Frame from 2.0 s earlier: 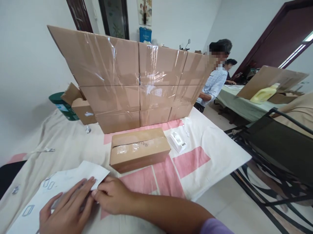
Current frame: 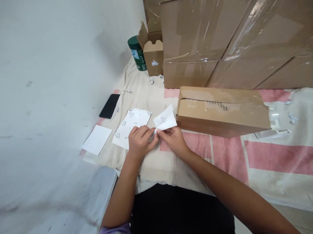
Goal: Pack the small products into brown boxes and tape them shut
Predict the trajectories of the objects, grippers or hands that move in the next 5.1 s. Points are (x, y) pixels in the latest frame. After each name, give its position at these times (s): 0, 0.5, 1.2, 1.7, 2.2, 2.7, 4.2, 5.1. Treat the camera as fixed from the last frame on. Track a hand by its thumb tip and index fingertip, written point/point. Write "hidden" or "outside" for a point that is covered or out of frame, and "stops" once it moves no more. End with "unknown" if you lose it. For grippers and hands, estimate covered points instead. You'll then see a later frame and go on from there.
long taped brown box: (223, 112) (223, 112) (223, 112) (223, 112) (223, 112) (223, 112) (223, 112) (233, 110)
small white sticker sheet: (165, 119) (164, 115) (136, 125) (141, 120) (143, 118) (145, 118) (143, 116) (173, 126)
small white label sticker: hidden hidden hidden hidden hidden hidden (141, 129) (251, 113)
left hand: (154, 134)/(156, 131) (144, 128)/(148, 126) (126, 127)/(132, 130) (125, 125)/(130, 127) (133, 123)/(136, 127) (134, 123)/(136, 128) (139, 127)/(138, 132) (170, 105)/(170, 99)
right hand: (156, 131)/(157, 130) (159, 131)/(159, 130) (154, 118)/(154, 113) (151, 118)/(151, 114) (152, 117)/(152, 112) (153, 117)/(153, 112) (141, 127)/(139, 128) (253, 115)/(251, 111)

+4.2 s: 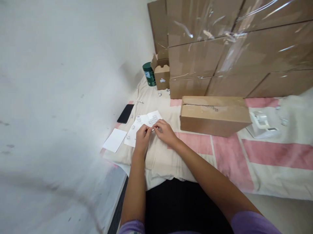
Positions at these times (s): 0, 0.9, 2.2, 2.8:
long taped brown box: (215, 116) (212, 112) hidden (218, 108)
small white sticker sheet: (154, 119) (178, 123) stops
small white label sticker: (152, 129) (241, 115) (233, 117) (234, 117)
left hand: (151, 128)/(149, 133) (175, 109)/(175, 105) unknown
right hand: (153, 128)/(150, 129) (243, 116)/(241, 113) (236, 120)/(235, 117) (236, 119)/(235, 117)

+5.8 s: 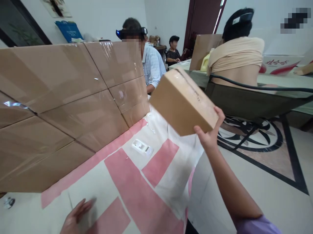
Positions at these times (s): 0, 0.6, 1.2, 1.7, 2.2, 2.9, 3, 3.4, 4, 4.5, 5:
long taped brown box: (184, 102) (153, 98) (153, 101) stops
brown box with tabbed flaps: hidden hidden outside outside outside hidden hidden (114, 231) hidden outside outside
right hand: (190, 127)/(209, 107) (149, 99)/(157, 83) outside outside outside unknown

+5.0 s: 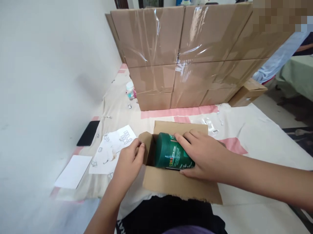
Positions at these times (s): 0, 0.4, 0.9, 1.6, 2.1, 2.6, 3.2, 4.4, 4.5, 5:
brown box with tabbed flaps: (179, 166) (181, 163) (180, 152) (181, 154) (178, 154) (182, 155) (181, 150) (177, 142) (175, 141) (173, 136)
green canister: (175, 151) (173, 150) (168, 152) (170, 154) (168, 155) (173, 156) (179, 145) hidden hidden hidden
left hand: (144, 144)/(140, 154) (142, 144)/(140, 153) (142, 145)/(140, 153) (142, 145)/(140, 153) (142, 145)/(143, 149) (133, 179)/(154, 152) (153, 156)/(142, 135) (164, 158)/(159, 141) (161, 155)/(158, 139) (159, 147)/(157, 135)
right hand: (182, 167)/(175, 137) (181, 163)/(174, 137) (179, 163)/(172, 140) (179, 163)/(173, 143) (177, 163)/(172, 143) (229, 175)/(207, 146) (209, 161)/(211, 137) (217, 129)/(212, 127) (221, 124)/(218, 124) (216, 124)/(213, 130)

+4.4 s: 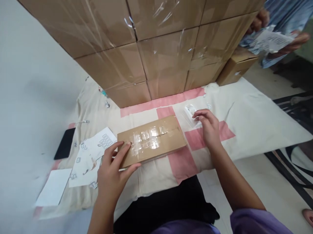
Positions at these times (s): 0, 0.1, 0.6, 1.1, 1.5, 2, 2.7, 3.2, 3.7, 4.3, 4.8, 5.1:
brown box with tabbed flaps: (152, 141) (151, 140) (149, 134) (147, 137) stops
left hand: (139, 161)/(129, 145) (136, 158)/(129, 142) (134, 149)/(130, 137) unknown
right hand: (198, 117)/(193, 116) (204, 110)/(201, 111) (201, 110)/(198, 117) (201, 112)/(199, 119) (201, 113)/(199, 119) (198, 118)/(200, 121) (197, 116)/(196, 120) (194, 116)/(195, 121) (198, 122)/(198, 128) (197, 125)/(201, 132) (195, 127)/(197, 132) (201, 128)/(201, 131)

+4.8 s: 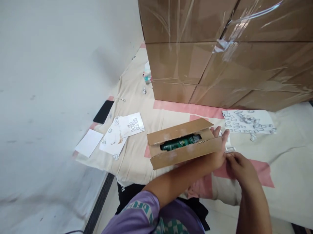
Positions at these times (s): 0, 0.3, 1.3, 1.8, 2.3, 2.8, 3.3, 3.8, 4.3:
brown box with tabbed flaps: (183, 143) (183, 143) (179, 143) (175, 143) (175, 143) (170, 139) (167, 140) stops
strip of clear tape: (229, 154) (234, 158) (151, 182) (161, 144) (161, 143) (157, 140) stops
left hand: (230, 153)/(229, 129) (233, 158)/(229, 134) (152, 186)/(158, 189) (155, 144)/(158, 125) (161, 144)/(158, 126) (155, 133)/(155, 125) (151, 132)/(152, 124) stops
right hand: (227, 154)/(226, 158) (238, 159)/(234, 162) (188, 151)/(198, 133) (175, 143)/(174, 128) (175, 142)/(173, 128) (167, 138)/(168, 126) (218, 145)/(213, 142) (226, 124)/(228, 126) (230, 124)/(228, 126)

